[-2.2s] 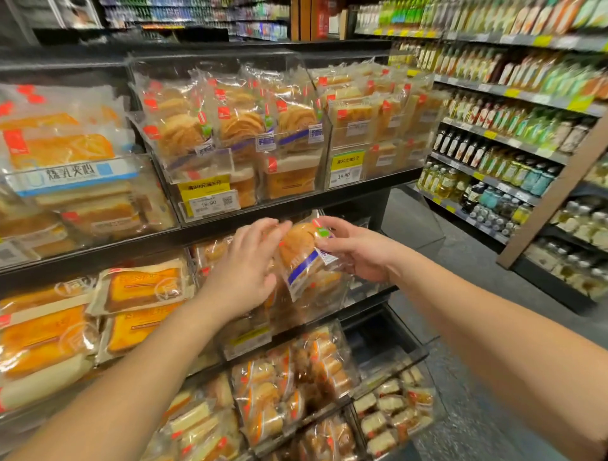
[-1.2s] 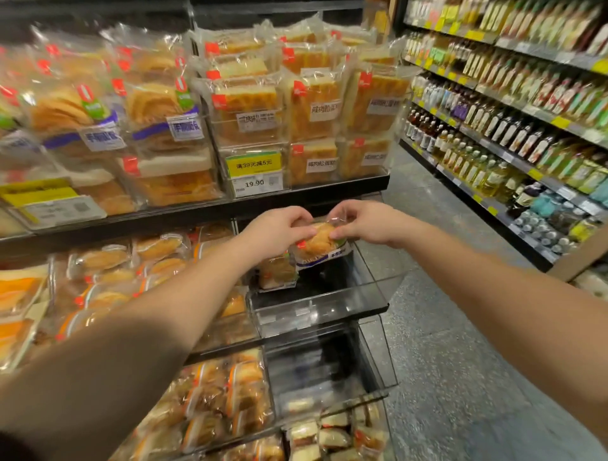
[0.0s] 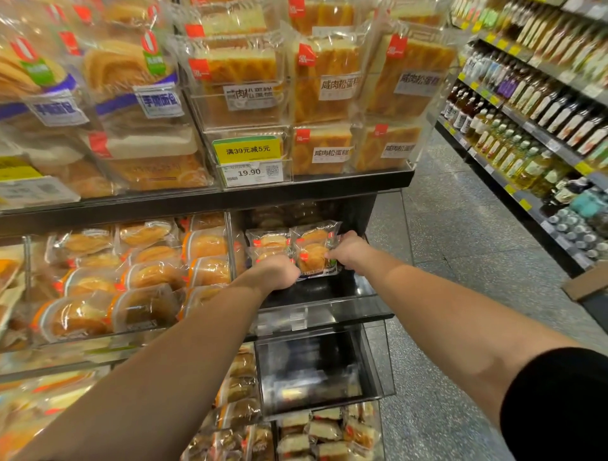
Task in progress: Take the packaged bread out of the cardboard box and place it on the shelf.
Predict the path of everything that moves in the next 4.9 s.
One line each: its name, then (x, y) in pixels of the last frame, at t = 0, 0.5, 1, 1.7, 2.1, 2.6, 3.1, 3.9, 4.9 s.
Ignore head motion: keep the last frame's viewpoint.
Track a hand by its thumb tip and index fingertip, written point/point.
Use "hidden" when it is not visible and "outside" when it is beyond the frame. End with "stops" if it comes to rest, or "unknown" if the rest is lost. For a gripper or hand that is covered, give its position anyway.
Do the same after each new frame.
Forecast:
purple-striped bread packet: (314, 258) (314, 259) (307, 275) outside hidden hidden hidden hidden hidden
left hand: (293, 267)/(283, 264) (291, 270)/(290, 279) (293, 264)/(292, 261) outside unknown
right hand: (325, 256)/(343, 241) (328, 273)/(319, 265) (334, 268)/(338, 267) outside outside outside outside outside unknown

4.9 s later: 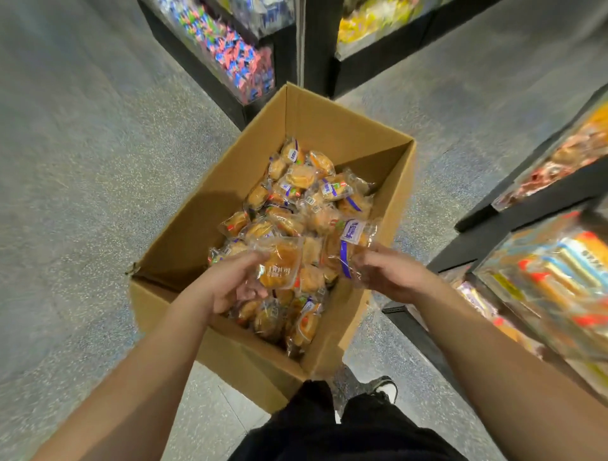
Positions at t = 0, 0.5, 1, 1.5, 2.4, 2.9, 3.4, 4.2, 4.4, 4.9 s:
purple-striped bread packet: (350, 247) (525, 332) outside hidden outside outside outside outside outside outside
orange-striped bun packet: (278, 263) (492, 323) outside hidden hidden hidden hidden outside outside outside
left hand: (266, 257)/(268, 261) (443, 283)/(448, 293) outside outside unknown
right hand: (350, 267)/(340, 251) (538, 362)/(504, 336) outside outside unknown

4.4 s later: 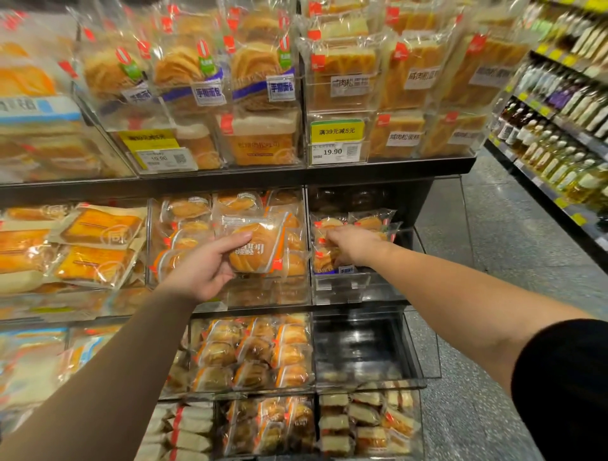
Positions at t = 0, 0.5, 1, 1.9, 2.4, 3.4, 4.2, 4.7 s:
orange-striped bun packet: (254, 245) (270, 234) (261, 241) (261, 205) (250, 205) (256, 202) (218, 242) hidden
left hand: (253, 235)/(259, 232) (274, 221)/(276, 220) (251, 222)/(261, 220) (256, 220)/(252, 209) (252, 215)/(245, 219) (235, 207)/(243, 213) (47, 386)/(43, 378) outside
right hand: (338, 262)/(325, 233) (305, 215)/(312, 208) (274, 225)/(284, 218) (275, 203)/(292, 219) (261, 200)/(267, 205) (274, 218)/(284, 190) (144, 339)/(160, 306) outside

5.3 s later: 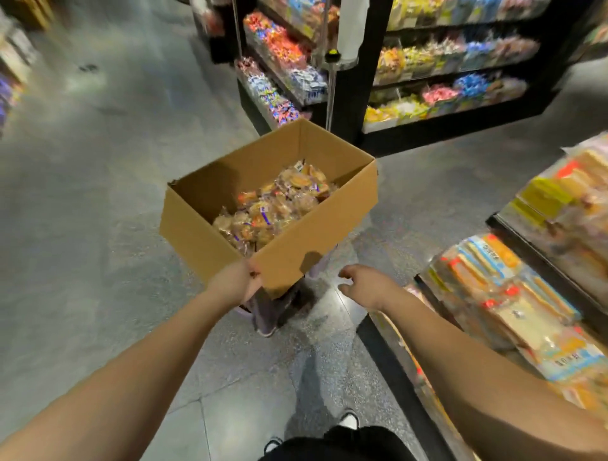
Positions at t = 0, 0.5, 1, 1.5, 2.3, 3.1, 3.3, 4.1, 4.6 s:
purple-striped bread packet: (263, 215) (263, 215) (263, 215) (266, 216) (272, 200) (389, 276) (498, 324) outside hidden
purple-striped bread packet: hidden (316, 191) (316, 191) (318, 196) (310, 177) (436, 246) (559, 289) hidden hidden
left hand: (261, 277)/(259, 278) (251, 207)/(251, 211) (256, 209)/(248, 210) (266, 209)/(257, 220) (277, 193)/(265, 193) (375, 289)/(402, 263) (481, 337)/(510, 309) unknown
right hand: (338, 284)/(339, 274) (317, 201)/(315, 201) (323, 180)/(323, 181) (315, 190)/(318, 183) (306, 180)/(318, 170) (425, 237)/(436, 218) (580, 310)/(569, 296) unknown

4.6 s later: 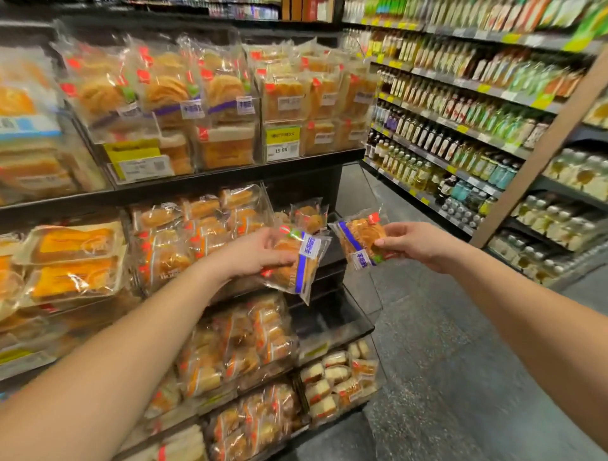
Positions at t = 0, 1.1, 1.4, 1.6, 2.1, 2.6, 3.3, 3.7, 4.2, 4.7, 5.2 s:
purple-striped bread packet: (295, 261) (304, 235) (300, 235) (299, 235) (296, 233) (305, 226) hidden hidden hidden hidden hidden
purple-striped bread packet: (363, 238) (336, 218) (326, 225) (323, 226) (321, 227) (327, 223) hidden hidden hidden hidden hidden
left hand: (301, 257)/(284, 238) (305, 240)/(303, 233) (295, 233)/(300, 235) (290, 238)/(292, 244) (288, 241)/(284, 246) (309, 223)/(296, 222) outside unknown
right hand: (374, 245)/(373, 239) (339, 222)/(337, 216) (331, 226)/(325, 221) (326, 225)/(320, 223) (323, 228)/(312, 220) (328, 209)/(320, 199) (143, 426)/(139, 399) outside unknown

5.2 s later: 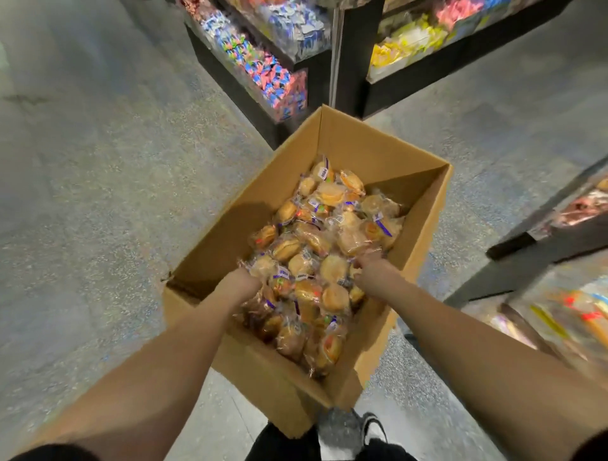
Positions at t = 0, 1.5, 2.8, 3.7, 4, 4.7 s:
purple-striped bread packet: hidden (276, 242) outside hidden hidden hidden
purple-striped bread packet: hidden (353, 227) outside hidden hidden hidden
left hand: (259, 281)/(250, 282) (271, 239)/(277, 234) outside unknown
right hand: (355, 272)/(355, 265) (359, 245)/(355, 231) outside unknown

